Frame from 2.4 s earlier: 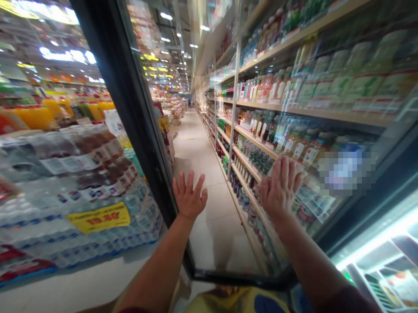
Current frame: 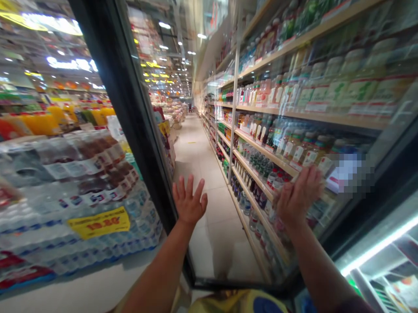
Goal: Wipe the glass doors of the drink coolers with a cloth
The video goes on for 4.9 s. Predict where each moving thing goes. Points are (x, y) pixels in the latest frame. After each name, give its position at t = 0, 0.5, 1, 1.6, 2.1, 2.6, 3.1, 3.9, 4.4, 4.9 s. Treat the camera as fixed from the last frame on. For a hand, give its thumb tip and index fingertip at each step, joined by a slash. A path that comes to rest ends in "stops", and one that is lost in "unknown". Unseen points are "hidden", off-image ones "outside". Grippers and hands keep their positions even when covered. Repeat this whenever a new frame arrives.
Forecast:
small pinkish-beige cloth: (300, 187) (275, 176) (241, 181) (267, 196) (284, 201) (307, 210) (308, 207) (235, 168) (207, 181) (192, 172)
right hand: (284, 189)/(304, 173) (256, 185)/(270, 167) (226, 194)/(226, 176) (249, 199)/(258, 184) (270, 199)/(284, 186) (297, 204)/(317, 191) (301, 198)/(324, 186) (218, 181)/(218, 158) (212, 199)/(206, 176) (241, 203)/(240, 190)

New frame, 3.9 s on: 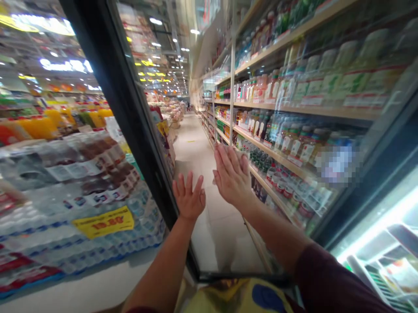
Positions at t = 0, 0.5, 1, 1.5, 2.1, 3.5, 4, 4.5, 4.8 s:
small pinkish-beige cloth: (232, 163) (206, 176) (191, 169) (197, 167) (191, 148) (200, 174) (202, 172) (215, 173) (233, 167)
left hand: (202, 190)/(202, 177) (211, 199)/(207, 185) (207, 174)/(198, 157) (210, 173)/(206, 158) (203, 153)/(196, 138) (212, 178)/(209, 161) (214, 175)/(213, 157) (227, 181)/(227, 163) (234, 182)/(230, 152)
right hand: (217, 176)/(215, 154) (211, 193)/(205, 171) (240, 196)/(239, 185) (242, 197)/(239, 184) (241, 195)/(238, 183) (242, 202)/(238, 189) (243, 203)/(240, 189) (243, 203)/(241, 189) (240, 200)/(244, 180)

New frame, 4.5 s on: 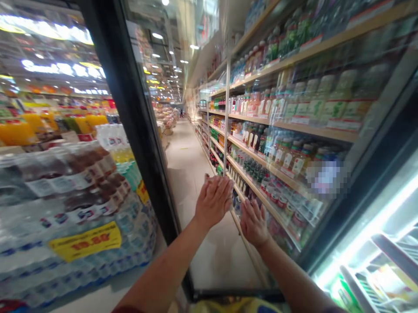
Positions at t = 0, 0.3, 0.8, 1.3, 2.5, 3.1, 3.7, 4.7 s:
small pinkish-beige cloth: (217, 189) (237, 185) (244, 194) (266, 174) (287, 195) (289, 199) (282, 169) (266, 170)
left hand: (229, 196)/(230, 179) (238, 199)/(234, 170) (202, 193)/(197, 179) (203, 194)/(196, 180) (202, 195)/(195, 181) (203, 190)/(196, 176) stops
right hand: (244, 218)/(242, 204) (243, 216)/(249, 198) (239, 201)/(247, 185) (253, 186)/(263, 169) (276, 191)/(295, 177) (281, 195)/(300, 182) (264, 180)/(281, 163) (249, 185)/(252, 166)

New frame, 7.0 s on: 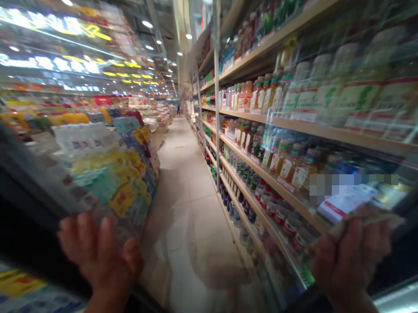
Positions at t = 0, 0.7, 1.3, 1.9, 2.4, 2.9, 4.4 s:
small pinkish-beige cloth: (359, 226) (235, 227) (158, 241) (183, 238) (254, 219) (343, 175) hidden
left hand: (135, 234)/(110, 216) (139, 248)/(115, 230) (105, 215)/(77, 171) (105, 215)/(85, 165) (96, 228)/(78, 164) (88, 235)/(50, 171) (66, 266)/(45, 182)
right hand: (315, 238)/(356, 223) (205, 240)/(215, 213) (152, 250)/(121, 231) (180, 255)/(141, 244) (240, 243)/(219, 217) (303, 211)/(292, 163) unknown

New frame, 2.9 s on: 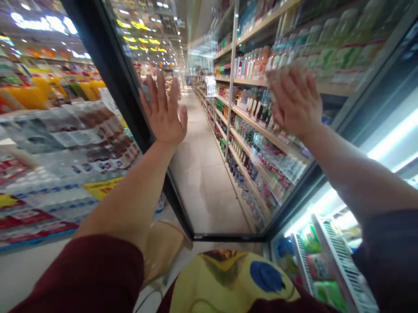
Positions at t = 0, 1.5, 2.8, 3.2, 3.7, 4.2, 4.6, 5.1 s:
small pinkish-beige cloth: (290, 86) (216, 55) (216, 94) (233, 96) (225, 102) (211, 105) (236, 97) (236, 116)
right hand: (274, 109)/(272, 84) (206, 88)/(191, 50) (209, 117)/(197, 88) (220, 118)/(218, 92) (213, 123)/(209, 98) (203, 124)/(196, 100) (223, 119)/(227, 91) (224, 131)/(226, 108)

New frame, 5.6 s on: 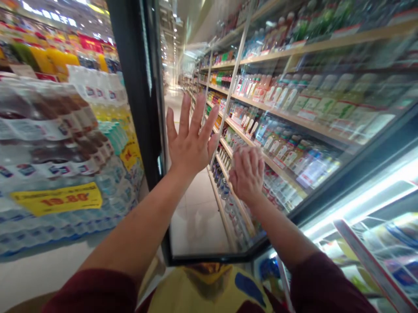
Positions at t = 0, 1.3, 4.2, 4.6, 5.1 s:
small pinkish-beige cloth: (248, 160) (258, 160) (293, 180) (281, 170) (197, 172)
left hand: (219, 137)/(220, 107) (214, 137)/(218, 106) (208, 148)/(201, 122) (194, 184)/(188, 168) (173, 205)/(159, 168)
right hand: (234, 169)/(238, 150) (241, 166)/(251, 149) (277, 182)/(297, 170) (258, 179)/(275, 162) (193, 188)/(187, 170)

